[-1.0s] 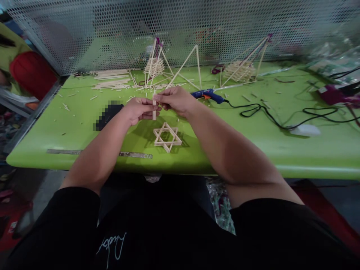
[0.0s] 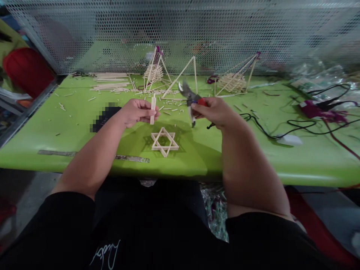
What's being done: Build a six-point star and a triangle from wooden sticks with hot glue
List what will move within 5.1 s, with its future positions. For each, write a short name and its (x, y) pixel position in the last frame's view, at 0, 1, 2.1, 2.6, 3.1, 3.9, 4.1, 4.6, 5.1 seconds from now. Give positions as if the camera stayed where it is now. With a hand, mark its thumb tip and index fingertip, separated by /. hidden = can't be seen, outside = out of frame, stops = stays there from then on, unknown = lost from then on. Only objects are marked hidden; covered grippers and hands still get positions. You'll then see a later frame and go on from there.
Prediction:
small bundle of wooden sticks: (153, 110) (152, 113) (151, 125) (152, 126) (152, 123) (151, 118) (150, 115) (149, 110) (151, 108)
red-handled pruning shears: (192, 100) (193, 95) (178, 122) (180, 123) (180, 121) (177, 117) (177, 115) (174, 113) (174, 111)
left hand: (157, 114)/(156, 111) (158, 118)/(155, 114) (154, 136)/(154, 128) (155, 135)/(154, 129) (155, 131)/(155, 127) (155, 124)/(153, 120) (154, 121)/(152, 117) (154, 114)/(151, 111) (156, 109)/(153, 109)
right hand: (187, 107)/(192, 112) (193, 102)/(185, 112) (177, 135)/(181, 135) (178, 137)/(179, 134) (178, 135)/(182, 133) (174, 129)/(185, 126) (175, 126)/(185, 117) (170, 120)/(176, 122) (165, 117)/(178, 121)

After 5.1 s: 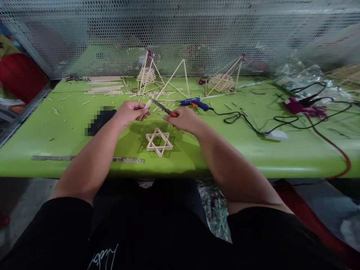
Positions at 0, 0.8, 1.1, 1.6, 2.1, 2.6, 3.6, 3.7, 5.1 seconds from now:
red-handled pruning shears: (168, 112) (163, 110) (164, 109) (163, 111) (168, 110) (172, 101) (167, 106) stops
left hand: (150, 111)/(148, 111) (147, 111)/(143, 110) (146, 112)/(142, 112) (147, 114)/(141, 113) (147, 108)/(144, 107) (146, 110)/(147, 109) (147, 113)/(147, 112) (147, 113)/(147, 113) (149, 114)/(151, 109)
right hand: (159, 118)/(172, 122) (160, 118)/(166, 122) (161, 117)/(166, 122) (161, 119)/(167, 124) (166, 116)/(172, 118) (166, 108)/(173, 99) stops

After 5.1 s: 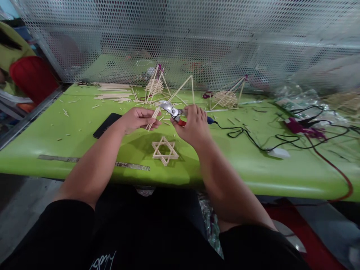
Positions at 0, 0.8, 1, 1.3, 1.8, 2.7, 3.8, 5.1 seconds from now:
small bundle of wooden sticks: (154, 118) (154, 119) (154, 119) (154, 118) (154, 118) (154, 119) (141, 112) (143, 104)
red-handled pruning shears: (176, 116) (176, 116) (176, 116) (178, 116) (178, 115) (177, 117) (208, 139) hidden
left hand: (158, 122)/(159, 117) (158, 122)/(160, 118) (158, 121)/(160, 118) (159, 121)/(160, 117) (158, 121)/(160, 117) (158, 123)/(160, 119) (147, 113)/(146, 110) (145, 105)/(148, 100)
right hand: (172, 120)/(180, 111) (176, 122)/(181, 114) (177, 122)/(181, 116) (178, 122)/(182, 119) (171, 119)/(181, 114) (171, 121)/(179, 119) (200, 143)/(211, 141) (172, 120)/(169, 126)

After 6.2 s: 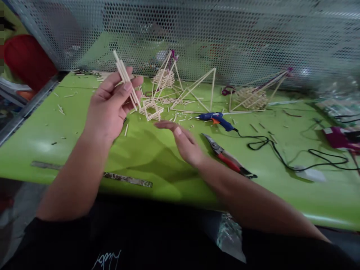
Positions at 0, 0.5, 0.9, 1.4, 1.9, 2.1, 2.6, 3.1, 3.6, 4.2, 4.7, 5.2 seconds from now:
small bundle of wooden sticks: (127, 81) (164, 144) hidden hidden hidden hidden hidden hidden hidden hidden hidden hidden
short wooden stick: hidden hidden (162, 137) (156, 138) (153, 141) stops
short wooden stick: hidden hidden (171, 145) (166, 151) stops
short wooden stick: hidden hidden (172, 133) (176, 142) (179, 138) (178, 137) (180, 136) (179, 135) (179, 135) (181, 132) (165, 139) (155, 135)
left hand: (135, 87)/(135, 74) (173, 149)/(171, 145) (165, 143)/(165, 143) (156, 142)/(156, 141) (153, 146)/(155, 141) (150, 142)/(152, 138) (150, 142)/(150, 138) (152, 142)/(151, 140) (151, 142)/(151, 141) (153, 141)/(153, 140) (163, 144)/(163, 144) (161, 140)/(159, 135)
right hand: (170, 128)/(155, 128) (164, 139)/(163, 138) (171, 133)/(171, 135) (170, 140)/(170, 136) (172, 142)/(169, 139) (177, 135)/(173, 135) (178, 134)/(176, 131) (177, 133)/(176, 131) (176, 131)/(179, 132) (179, 128)/(181, 127) (162, 137)/(167, 138) (160, 129)/(161, 127)

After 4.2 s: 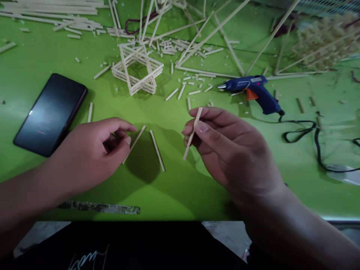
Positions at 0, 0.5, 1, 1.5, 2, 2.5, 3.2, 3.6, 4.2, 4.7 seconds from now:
short wooden stick: (134, 144) (134, 144) (134, 144) (134, 144) (175, 153) (160, 161) (157, 156) (156, 155) (157, 156) (162, 144)
short wooden stick: (157, 151) (157, 151) (157, 151) (157, 151) (157, 151) (154, 143) (151, 140) (152, 141) (151, 143) (156, 153)
short wooden stick: (192, 133) (158, 158) (134, 148) (112, 132) (129, 148) (134, 141) (138, 140) (137, 142) (137, 141) (133, 150)
left hand: (134, 142)/(137, 135) (153, 162)/(152, 154) (149, 156)/(145, 138) (135, 131)/(127, 112) (137, 153)/(139, 128) (131, 147)/(140, 128) (134, 147)/(142, 130) (133, 149)/(143, 133) (132, 148)/(142, 135) (127, 137)/(135, 121)
right hand: (187, 121)/(189, 116) (150, 160)/(162, 151) (146, 131)/(149, 120) (140, 143)/(127, 146) (158, 152)/(166, 143) (156, 152)/(152, 141) (156, 147)/(149, 139) (156, 146)/(151, 140) (157, 147)/(150, 141) (161, 155)/(158, 140)

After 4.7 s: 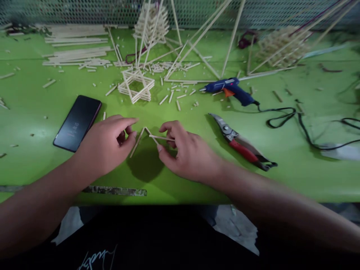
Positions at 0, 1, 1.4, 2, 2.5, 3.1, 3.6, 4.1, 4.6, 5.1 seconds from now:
short wooden stick: (161, 138) (149, 158) stops
blue hot glue gun: (229, 89) (229, 89) (229, 89) (229, 89) (229, 89) (229, 89) (229, 89) (229, 89) (220, 87) hidden
left hand: (133, 133)/(139, 123) (129, 163)/(131, 155) (129, 162)/(130, 156) (129, 161)/(133, 156) (129, 161)/(133, 156) (129, 162)/(134, 155) (125, 163)/(131, 160) (122, 168)/(129, 164) (127, 185)/(135, 180) (131, 186)/(138, 182)
right hand: (161, 147)/(158, 136) (174, 157)/(168, 152) (172, 157)/(166, 157) (171, 156)/(165, 157) (171, 156)/(165, 157) (171, 156)/(164, 159) (172, 155)/(167, 157) (193, 136)/(191, 144) (218, 98)/(234, 104) unknown

